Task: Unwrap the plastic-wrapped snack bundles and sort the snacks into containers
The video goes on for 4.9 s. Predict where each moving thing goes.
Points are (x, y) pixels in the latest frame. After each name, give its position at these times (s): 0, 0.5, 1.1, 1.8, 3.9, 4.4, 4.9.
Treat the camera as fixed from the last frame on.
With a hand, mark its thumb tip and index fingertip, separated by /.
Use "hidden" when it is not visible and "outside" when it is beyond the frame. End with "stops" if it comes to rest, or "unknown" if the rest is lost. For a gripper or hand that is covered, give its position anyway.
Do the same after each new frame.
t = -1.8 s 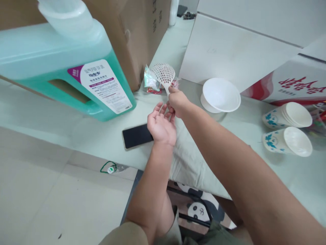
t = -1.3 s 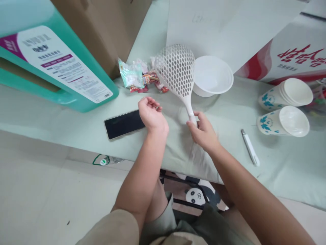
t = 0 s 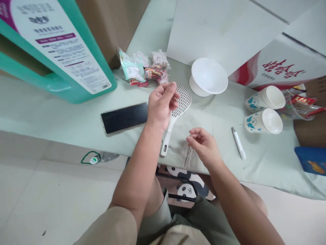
white utility knife: (238, 144) (242, 135) (238, 141) stops
paper cup with blue print: (264, 122) (264, 122) (263, 116) (295, 125) (302, 115) (304, 108) (308, 113)
left hand: (176, 77)/(172, 87) (222, 114)/(222, 113) (227, 118)/(229, 120) (222, 119)/(225, 120) (293, 121)/(294, 114) (296, 115)/(300, 113) (283, 121)/(279, 114)
right hand: (186, 137)/(188, 134) (253, 134)/(253, 131) (269, 125)/(266, 124) (290, 136)/(288, 139) (287, 119)/(299, 116) (287, 110)/(291, 113) (289, 124)/(292, 126)

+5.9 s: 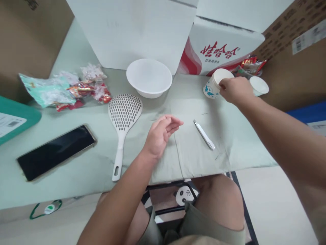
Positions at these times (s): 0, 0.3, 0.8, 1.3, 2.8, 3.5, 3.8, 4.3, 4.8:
white utility knife: (204, 135) (204, 135) (204, 135) (204, 135) (204, 135) (202, 131) (199, 133) (179, 139) (175, 142)
paper cup with blue print: (219, 81) (220, 83) (233, 65) (188, 93) stops
bundle of red-wrapped snacks: (102, 94) (102, 94) (102, 94) (102, 94) (128, 100) (168, 125) (167, 126) (172, 129) (169, 125)
clear plastic wrap: hidden hidden hidden hidden (121, 98) (169, 124) (168, 125) (176, 127) (173, 124)
left hand: (173, 116)/(176, 121) (168, 114)/(175, 120) (171, 114)/(178, 120) (162, 111)/(168, 118) (98, 113)/(98, 129) (171, 125)/(165, 119) (164, 117)/(168, 120) (170, 126)/(172, 120) (165, 119)/(168, 116)
right hand: (224, 90)/(221, 89) (227, 88)/(225, 87) (237, 76)/(233, 72) (193, 104)/(188, 104) (128, 112)/(127, 102) (195, 134)/(197, 128) (200, 137)/(199, 134) (183, 141)/(180, 137) (175, 142)/(178, 141)

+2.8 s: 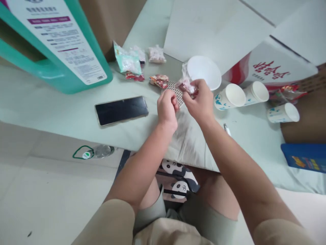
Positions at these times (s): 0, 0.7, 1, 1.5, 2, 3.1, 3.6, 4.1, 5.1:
white utility knife: (227, 129) (230, 133) (223, 134) (214, 131) (211, 133) (235, 134) (239, 136) stops
bundle of red-wrapped snacks: (187, 85) (213, 117) (210, 118) (212, 121) (209, 117) (207, 123) (214, 135) (213, 132) (206, 119)
clear plastic wrap: (186, 82) (214, 115) (212, 116) (216, 121) (213, 117) (211, 123) (226, 133) (223, 128) (208, 111)
left hand: (174, 87)/(171, 99) (217, 116)/(210, 110) (213, 108)/(211, 112) (213, 117)/(214, 113) (209, 111)/(210, 110) (212, 116)/(211, 119) (218, 135)/(218, 132) (216, 129)/(216, 126) (204, 112)/(204, 111)
right hand: (186, 94)/(188, 86) (228, 131)/(230, 128) (226, 136)/(225, 134) (222, 133)/(217, 129) (215, 131)/(213, 132) (226, 133)/(232, 127) (236, 128)/(229, 134) (238, 131)/(234, 132) (213, 134)/(209, 134)

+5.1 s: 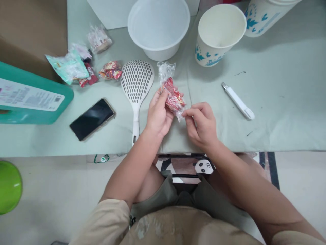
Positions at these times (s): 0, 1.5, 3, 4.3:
bundle of red-wrapped snacks: (174, 97) (191, 107) (190, 103) (201, 99)
clear plastic wrap: (170, 85) (199, 86) (193, 85) (197, 83)
left hand: (168, 88)/(169, 87) (190, 105)/(191, 105) (188, 109)/(179, 89) (180, 98)/(174, 84)
right hand: (187, 115)/(181, 117) (192, 100)/(196, 100) (202, 95)/(198, 94) (205, 103)/(206, 93)

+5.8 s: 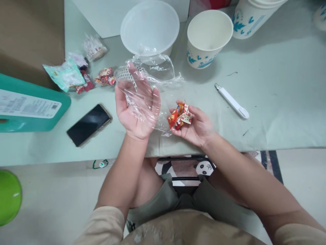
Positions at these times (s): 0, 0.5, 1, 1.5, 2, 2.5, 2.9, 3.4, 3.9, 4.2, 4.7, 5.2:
bundle of red-wrapped snacks: (180, 116) (195, 116) (194, 53) (151, 39) stops
clear plastic wrap: (150, 90) (157, 88) (162, 94) (163, 99) (186, 123) (189, 104) (176, 107) (176, 100) (171, 104) (169, 102) (183, 106) (188, 107)
left hand: (118, 76)/(134, 68) (123, 78)/(135, 86) (151, 90)/(149, 94) (155, 88)/(153, 93) (177, 97)/(175, 103) (171, 83)/(176, 91) (156, 83)/(161, 93) (152, 77)/(159, 90) (135, 73)/(143, 87) (151, 77)/(164, 86) (163, 88)/(165, 97) (160, 104)/(164, 103)
right hand: (186, 105)/(179, 104) (190, 102)/(190, 100) (174, 30)/(182, 20) outside (198, 112)/(195, 120) (215, 88)/(208, 96) (194, 109)/(192, 104) (188, 112)/(192, 94) (198, 109)/(194, 96) (200, 103)/(195, 96) (204, 97)/(201, 97) (217, 101)/(217, 103)

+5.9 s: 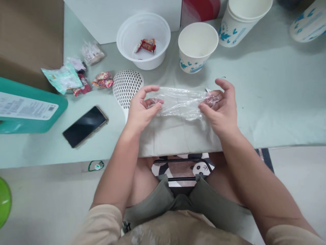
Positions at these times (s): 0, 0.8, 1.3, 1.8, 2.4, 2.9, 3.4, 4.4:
clear plastic wrap: (181, 103) (178, 104) (182, 108) (182, 108) (178, 108) (177, 109) (174, 118) (188, 111)
left hand: (164, 105)/(158, 89) (163, 104)/(159, 99) (167, 110)/(166, 106) (158, 102)/(160, 105) (162, 107)/(157, 102) (156, 103)/(158, 105) (158, 102)/(156, 98) (189, 120)/(190, 119)
right hand: (197, 104)/(208, 84) (193, 104)/(194, 102) (197, 102)/(200, 99) (214, 92)/(205, 106) (193, 109)/(197, 108) (197, 103)/(195, 110) (193, 137)/(194, 146) (188, 113)/(183, 118)

